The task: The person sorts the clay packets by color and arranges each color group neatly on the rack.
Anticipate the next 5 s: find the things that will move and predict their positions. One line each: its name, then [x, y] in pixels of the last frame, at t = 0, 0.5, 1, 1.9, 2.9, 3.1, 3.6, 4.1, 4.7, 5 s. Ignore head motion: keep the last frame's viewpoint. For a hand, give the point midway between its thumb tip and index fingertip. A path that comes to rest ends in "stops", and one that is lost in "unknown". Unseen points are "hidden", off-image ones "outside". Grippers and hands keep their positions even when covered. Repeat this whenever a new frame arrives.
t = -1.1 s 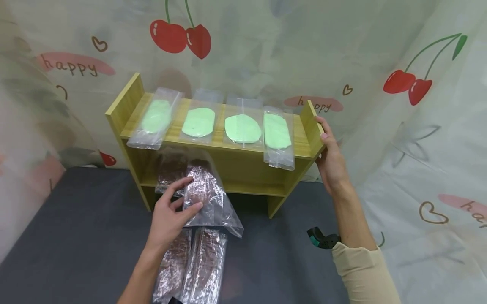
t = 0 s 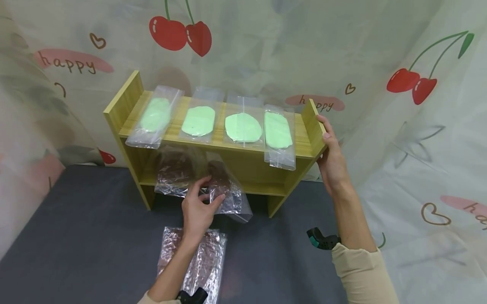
brown clay packet: [221, 183] [224, 180] [223, 176] [217, 174] stops
brown clay packet: [170, 253] [170, 253] [170, 253] [170, 253] [170, 253] [170, 253] [170, 253] [170, 253] [170, 253] [172, 270]
left hand: [219, 185] [221, 184] [221, 181] [214, 179] [191, 203] [186, 209] [174, 226] [169, 240] [172, 251] [177, 254]

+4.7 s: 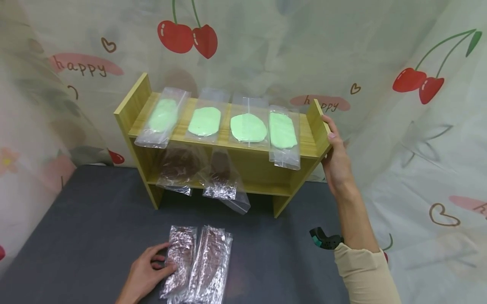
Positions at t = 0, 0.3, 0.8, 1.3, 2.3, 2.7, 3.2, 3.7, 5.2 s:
brown clay packet: [179, 261] [180, 261] [183, 259] [183, 258] [177, 245] [178, 240] [187, 229] [205, 214] [239, 179]
left hand: [178, 249] [183, 253] [185, 253] [183, 251] [178, 240] [179, 236] [183, 225] [201, 215] [238, 175]

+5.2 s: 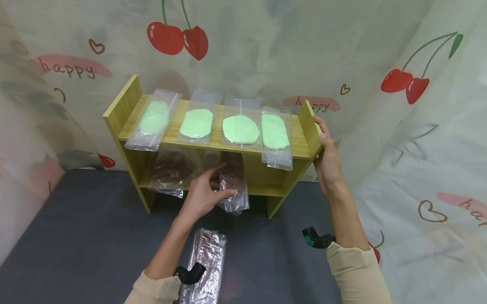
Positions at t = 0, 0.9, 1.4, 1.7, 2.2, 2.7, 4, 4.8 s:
left hand: [231, 176] [238, 175] [237, 176] [230, 177] [214, 192] [204, 213] [207, 261] [214, 264]

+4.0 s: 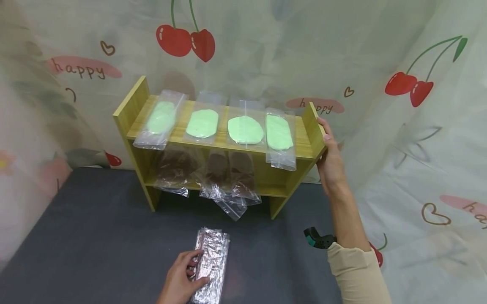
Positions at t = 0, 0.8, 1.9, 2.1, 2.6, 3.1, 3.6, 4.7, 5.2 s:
brown clay packet: [211, 265] [217, 261] [256, 257] [260, 254] [261, 222] [266, 197] [270, 185] [276, 179] [275, 178]
left hand: [210, 260] [217, 263] [252, 261] [256, 257] [258, 227] [265, 203] [269, 191] [273, 185] [274, 187]

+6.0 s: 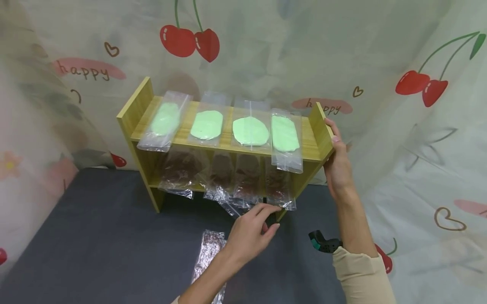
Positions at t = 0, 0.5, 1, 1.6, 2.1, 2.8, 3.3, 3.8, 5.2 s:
brown clay packet: [208, 256] [208, 256] [208, 256] [211, 266] [211, 265] [208, 262] [205, 259] [202, 260] [207, 231]
left hand: [279, 214] [242, 234] [216, 244] [210, 264] [213, 267] [210, 266] [208, 268] [203, 272] [207, 244]

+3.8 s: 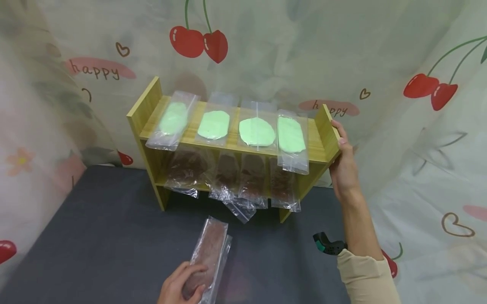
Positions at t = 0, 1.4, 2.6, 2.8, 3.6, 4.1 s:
brown clay packet: [208, 258] hidden [222, 187] [218, 179] [217, 170] [218, 169]
left hand: [207, 271] [211, 243] [214, 192] [213, 185] [215, 171] [215, 174]

